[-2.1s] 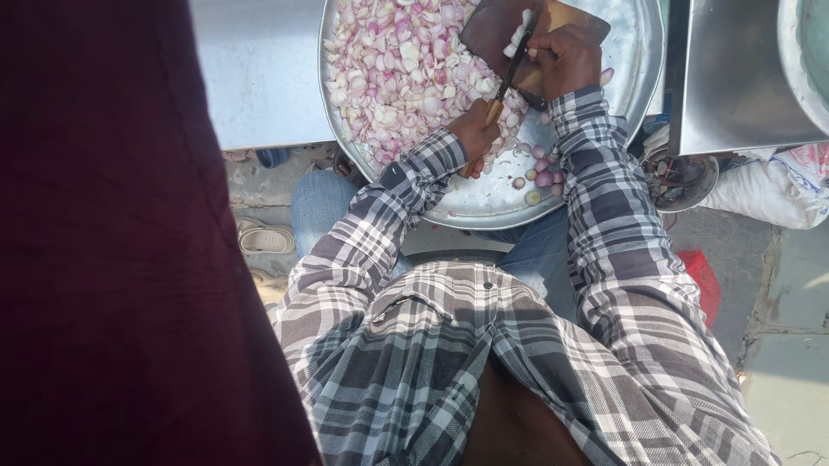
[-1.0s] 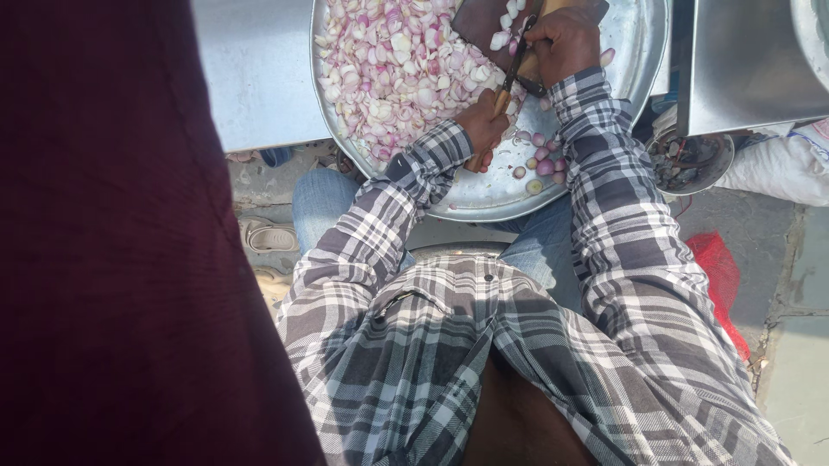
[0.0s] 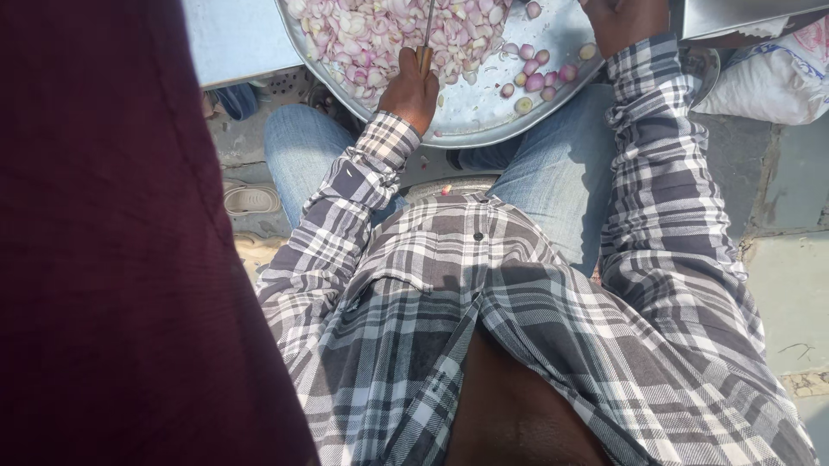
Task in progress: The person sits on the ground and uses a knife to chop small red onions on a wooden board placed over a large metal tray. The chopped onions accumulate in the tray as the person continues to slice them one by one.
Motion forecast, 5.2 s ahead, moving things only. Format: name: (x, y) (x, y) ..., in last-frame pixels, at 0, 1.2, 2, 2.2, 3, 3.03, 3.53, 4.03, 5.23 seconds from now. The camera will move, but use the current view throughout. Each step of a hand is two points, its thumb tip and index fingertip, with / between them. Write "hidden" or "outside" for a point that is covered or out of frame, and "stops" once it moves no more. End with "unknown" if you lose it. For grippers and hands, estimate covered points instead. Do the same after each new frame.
wooden-handled knife: (426, 41) (483, 2) outside outside (501, 2) (499, 2) outside (502, 2) (441, 37)
left hand: (432, 79)/(413, 67) (483, 44)/(465, 29) (488, 46)/(473, 31) (489, 46)/(474, 34) (494, 50)/(482, 35) (496, 49)/(484, 36) (483, 38)/(468, 26) (501, 44)/(490, 37) (445, 69)/(427, 53)

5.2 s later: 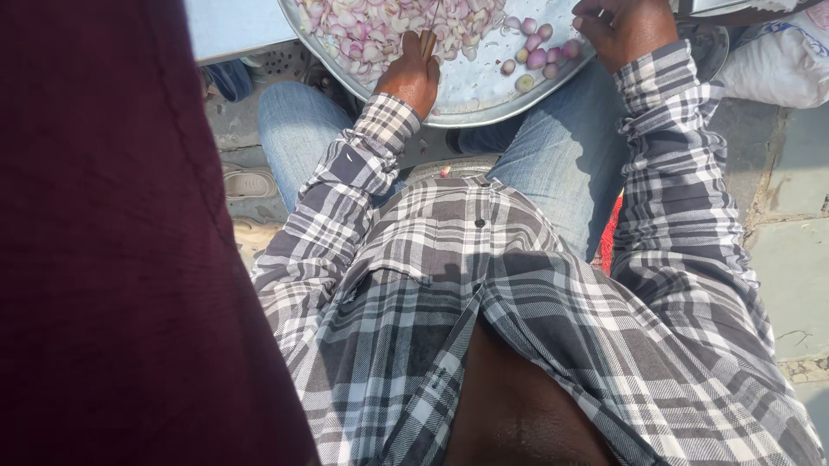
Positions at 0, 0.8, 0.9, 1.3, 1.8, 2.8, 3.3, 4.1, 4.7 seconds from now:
wooden-handled knife: (431, 28) (435, 25) (442, 27) (468, 6) outside outside stops
left hand: (435, 62)/(417, 44) (441, 63)/(422, 47) (446, 66)/(427, 48) (467, 52)/(446, 34) (492, 19)/(474, 7) (479, 36)/(467, 20) (485, 38)/(472, 21) (479, 34)/(469, 17) (482, 32)/(467, 12)
right hand: (574, 39)/(576, 24) (569, 0)/outside outside outside outside outside outside outside outside

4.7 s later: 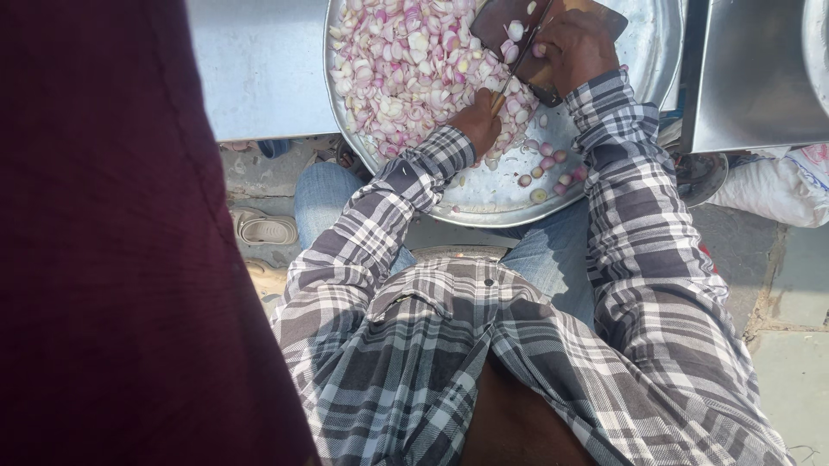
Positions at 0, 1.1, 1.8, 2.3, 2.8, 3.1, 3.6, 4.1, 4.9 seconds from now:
wooden-handled knife: (505, 85) (514, 85) (517, 86) (509, 79) (515, 83) (501, 91) (447, 94) (453, 109) (469, 113)
small peeled red onion: (539, 49) (541, 50) (542, 41) (546, 48) (553, 40) hidden hidden hidden hidden
left hand: (498, 118)/(487, 102) (503, 123)/(493, 111) (510, 123)/(501, 112) (506, 113)/(497, 106) (512, 120)/(502, 112) (497, 122)/(484, 107) (451, 125)/(433, 112) (453, 134)/(439, 124) (466, 146)/(451, 131)
right hand: (548, 49)/(541, 46) (549, 47)/(545, 42) (550, 42)/(546, 34) (551, 49)/(547, 48) (560, 37)/(557, 31) (583, 27)/(581, 5) (586, 35)/(584, 26) (658, 82)/(662, 76) (600, 68)/(607, 52)

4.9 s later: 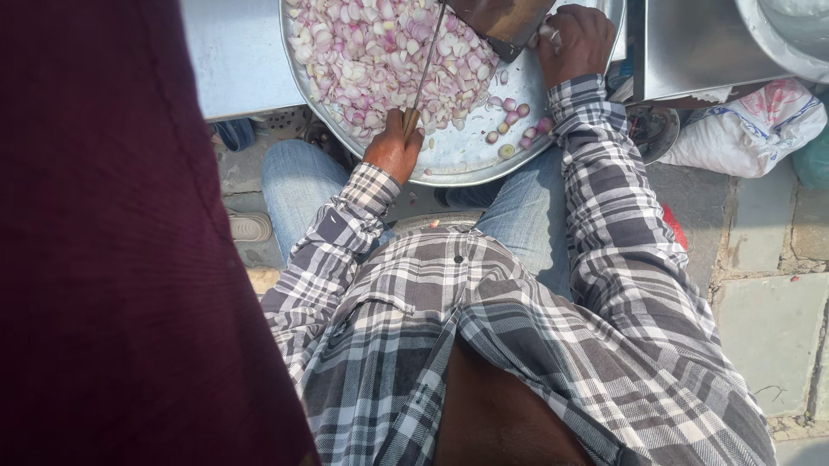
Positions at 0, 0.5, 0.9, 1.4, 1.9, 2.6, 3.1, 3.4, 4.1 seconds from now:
wooden-handled knife: (417, 101) (451, 83) (479, 50) (476, 69) (474, 76) (478, 74) (469, 64) (474, 69) (454, 71)
small peeled red onion: (547, 34) (508, 18) (501, 25) (498, 27) (497, 28) (500, 25) (502, 28) (498, 29) hidden
left hand: (418, 136)/(402, 122) (449, 118)/(431, 98) (477, 85)/(462, 76) (470, 99)/(458, 84) (470, 108)/(458, 96) (474, 115)/(464, 102) (468, 103)/(459, 91) (472, 104)/(460, 90) (457, 103)/(443, 97)
right hand: (545, 41)/(549, 24) (510, 29)/(510, 16) (509, 24)/(508, 14) (505, 25)/(503, 21) stops

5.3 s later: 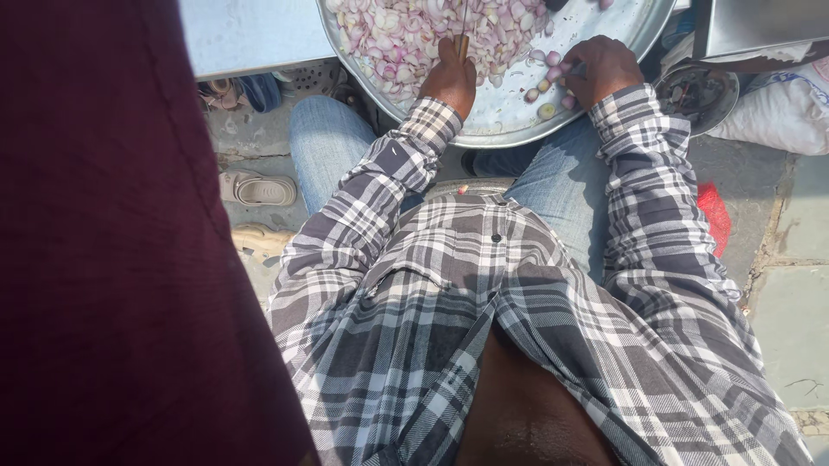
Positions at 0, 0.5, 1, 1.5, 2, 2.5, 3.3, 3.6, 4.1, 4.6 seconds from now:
wooden-handled knife: (464, 31) (473, 2) (519, 13) outside (529, 8) (528, 17) (532, 15) (536, 12) (529, 13) (522, 3)
small peeled red onion: (566, 69) (578, 70) outside outside stops
left hand: (472, 65)/(452, 49) (477, 38)/(457, 20) (511, 56)/(495, 34) (528, 34)/(512, 17) (519, 49)/(507, 36) (517, 58)/(505, 41) (520, 60)/(511, 46) (528, 61)/(517, 54) (524, 53)/(510, 41) (517, 46)/(504, 35)
right hand: (568, 82)/(572, 62) (579, 78)/(579, 69) outside outside outside outside outside outside outside outside

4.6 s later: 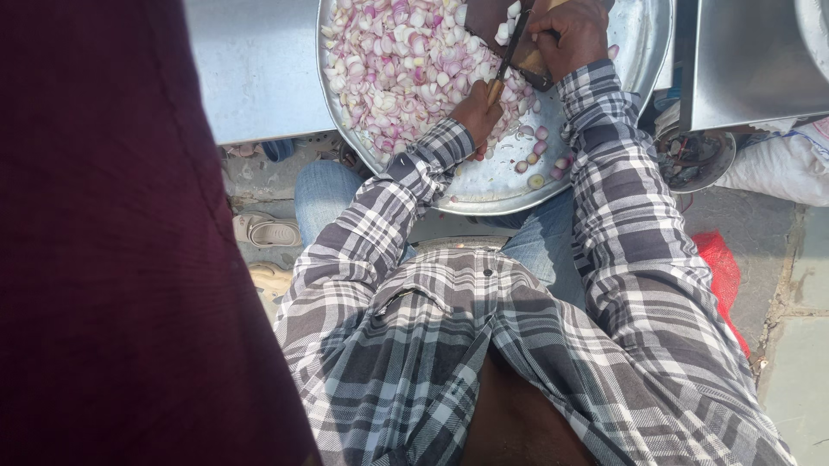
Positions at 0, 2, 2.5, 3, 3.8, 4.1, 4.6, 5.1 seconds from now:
wooden-handled knife: (501, 74) (445, 83) (515, 65) (511, 76) (513, 83) (514, 83) (513, 84) (503, 75)
left hand: (499, 107)/(488, 99) (448, 107)/(431, 89) (511, 97)/(495, 89) (503, 108)/(491, 92) (503, 116)/(493, 105) (505, 117)/(495, 105) (506, 115)/(497, 105) (499, 107)/(488, 96)
right hand: (545, 33)/(539, 33) (588, 68)/(589, 59) (550, 32)/(551, 23) (552, 35)/(545, 29) stops

